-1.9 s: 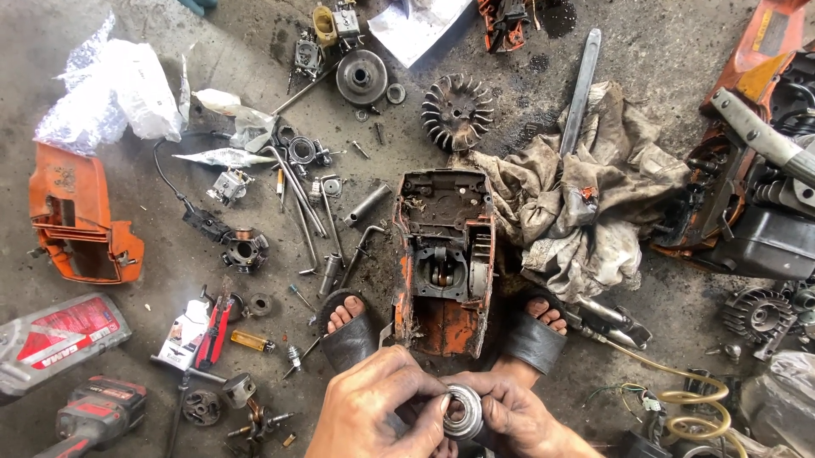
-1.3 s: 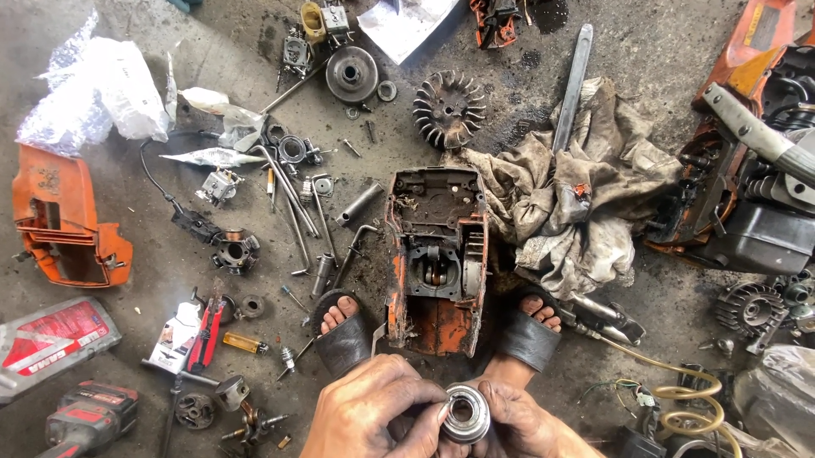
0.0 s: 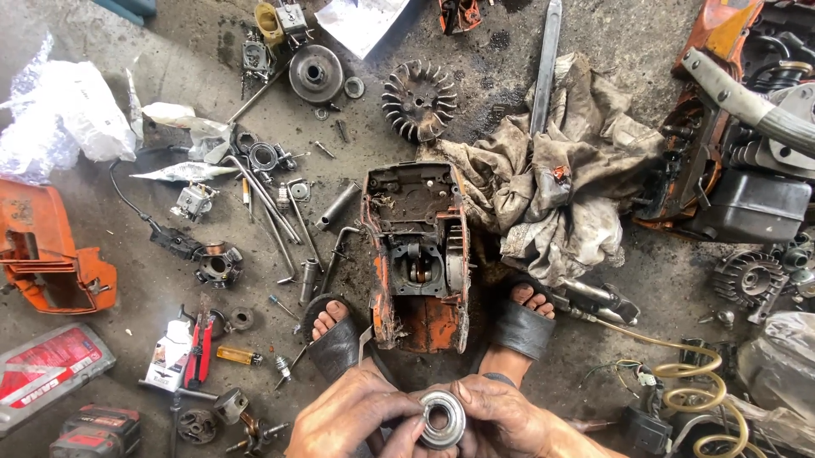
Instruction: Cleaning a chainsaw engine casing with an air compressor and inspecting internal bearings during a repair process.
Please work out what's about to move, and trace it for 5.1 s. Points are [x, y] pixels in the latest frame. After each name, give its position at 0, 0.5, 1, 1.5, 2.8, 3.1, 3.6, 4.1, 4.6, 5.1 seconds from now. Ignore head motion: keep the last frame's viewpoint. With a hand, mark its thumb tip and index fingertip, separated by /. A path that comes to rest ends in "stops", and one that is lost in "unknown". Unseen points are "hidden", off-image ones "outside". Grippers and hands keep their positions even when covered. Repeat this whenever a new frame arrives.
steel ball bearing: [441, 419] [448, 419] [446, 413] [444, 403] [447, 396] [443, 393] [443, 387] stops
left hand: [426, 407]/[425, 407] [445, 418]/[436, 418] [438, 413]/[433, 418] [427, 397]/[423, 399] [428, 406]/[421, 404] [430, 403]/[419, 390] [441, 407]/[422, 373] [433, 398]/[420, 386] [434, 393]/[418, 385] [433, 393]/[417, 379]
right hand: [458, 391]/[423, 410] [458, 386]/[410, 410] [469, 392]/[402, 401] [477, 397]/[412, 376] [473, 379]/[416, 376] [469, 381]/[414, 362] [477, 385]/[424, 360] [475, 392]/[436, 358] [471, 389]/[427, 350] [470, 387]/[426, 345]

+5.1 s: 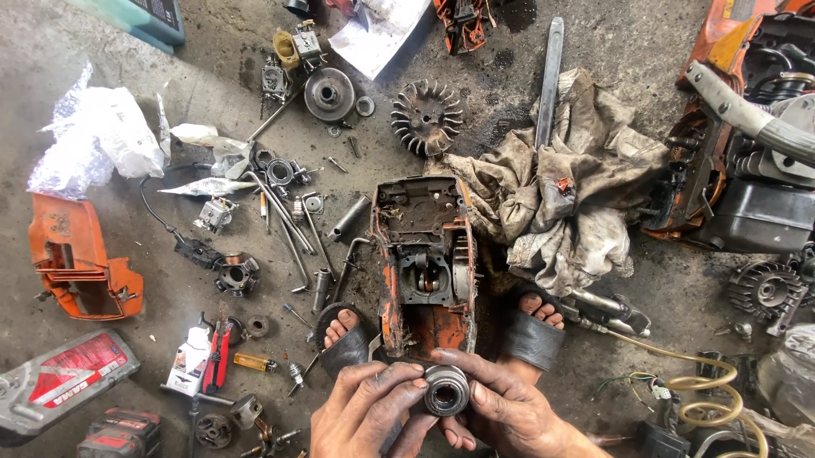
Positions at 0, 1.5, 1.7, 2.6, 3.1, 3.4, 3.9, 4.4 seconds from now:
steel ball bearing: [446, 391] [434, 373] [441, 374] [441, 381] stops
left hand: [438, 396]/[422, 382] [411, 383]/[416, 360] [426, 400]/[418, 355] [433, 405]/[422, 365] stops
right hand: [475, 393]/[434, 352] [462, 381]/[429, 363] [456, 401]/[443, 350] [448, 414]/[458, 357] [449, 420]/[458, 358] [447, 417]/[460, 360] [443, 418]/[462, 368] [444, 415]/[461, 368]

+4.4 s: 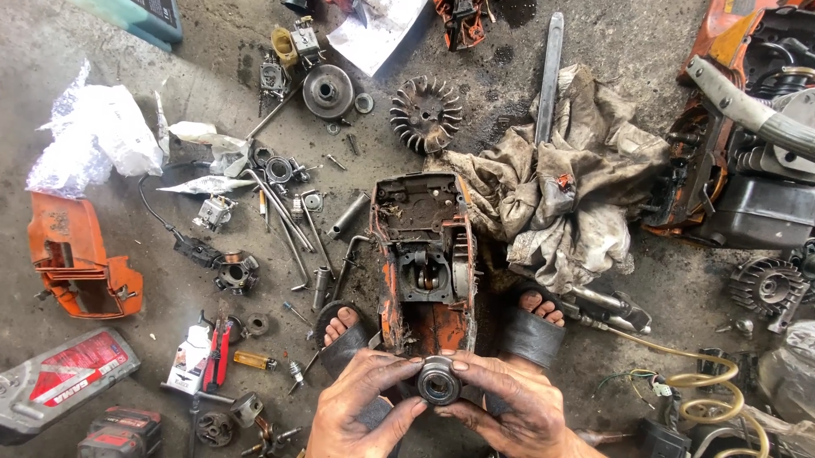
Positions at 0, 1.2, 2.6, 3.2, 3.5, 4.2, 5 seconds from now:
steel ball bearing: [438, 382] [440, 388] [437, 390] [445, 369] [540, 229] [487, 122] [487, 122]
left hand: [424, 402]/[419, 364] [426, 414]/[422, 367] [429, 417]/[415, 375] [420, 398]/[414, 362] [334, 342]/[325, 312] [372, 326]/[377, 305] [419, 376]/[390, 344]
right hand: [440, 412]/[457, 365] [438, 427]/[462, 367] [441, 422]/[456, 367] [454, 389]/[450, 338] [518, 256]/[534, 208] [467, 195]/[490, 199] [446, 284]/[448, 249]

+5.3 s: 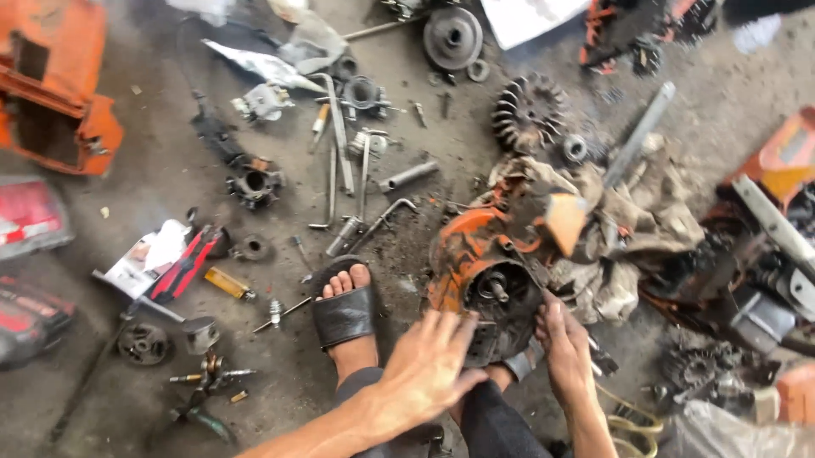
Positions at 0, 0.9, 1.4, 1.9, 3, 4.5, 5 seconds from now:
orange chainsaw engine casing: [499, 277] [494, 281] [502, 293] [468, 265] [476, 262] [470, 288] [478, 288]
air blow gun with coiled yellow hose: hidden hidden hidden [584, 357] [390, 412] hidden hidden
left hand: [487, 375]/[472, 313] [303, 355]/[287, 330] [253, 413]/[236, 393] [409, 376]/[408, 350] [410, 431]/[411, 393] [493, 398]/[486, 367] [507, 384]/[500, 355]
right hand: [549, 306]/[539, 296] [496, 286]/[549, 258] [507, 300]/[520, 289] [554, 358]/[578, 341] [459, 390]/[522, 329] [463, 358]/[511, 315] unknown

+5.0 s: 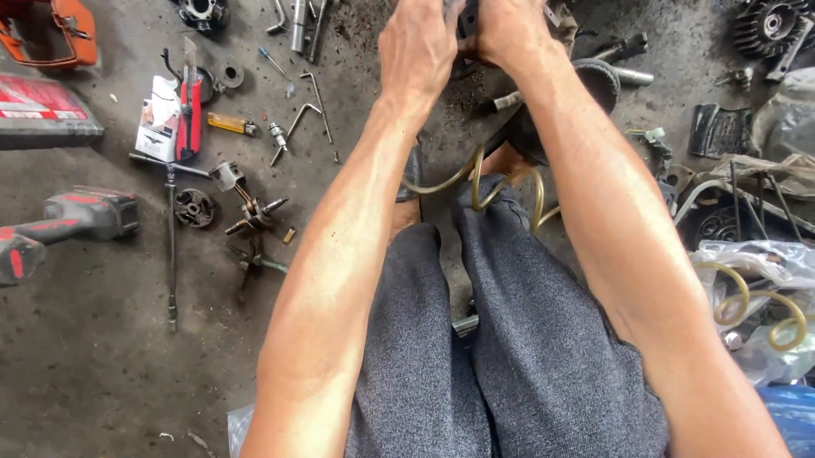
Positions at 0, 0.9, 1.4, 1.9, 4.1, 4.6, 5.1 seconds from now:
orange chainsaw engine casing: [458, 29] [472, 18] outside outside hidden outside outside
air blow gun with coiled yellow hose: hidden hidden [340, 22] [348, 53] hidden hidden outside
left hand: outside outside outside/[344, 1] [334, 3]/outside unknown

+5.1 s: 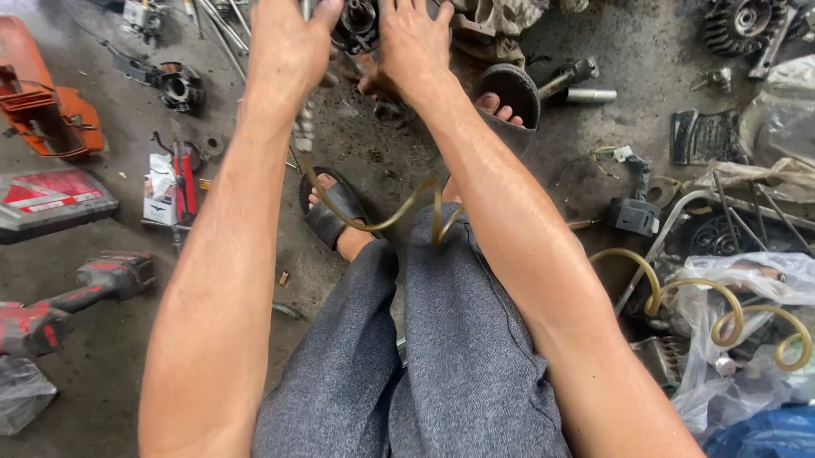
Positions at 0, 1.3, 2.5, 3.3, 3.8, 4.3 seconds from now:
orange chainsaw engine casing: [363, 32] [343, 11] outside outside outside outside
air blow gun with coiled yellow hose: [307, 64] [320, 90] stops
small L-shaped hex key: [276, 177] [276, 177] [317, 69] [321, 60] [320, 57] [346, 84]
left hand: [336, 3]/outside [252, 203]/[251, 212] [302, 74]/[301, 54] [292, 53]/[304, 45] [300, 45]/[295, 55] [335, 82]/[332, 87]
right hand: [360, 68]/outside [370, 70]/outside [354, 44]/[343, 0] [329, 55]/[305, 27] [325, 39]/[310, 32] [321, 27]/[307, 16]

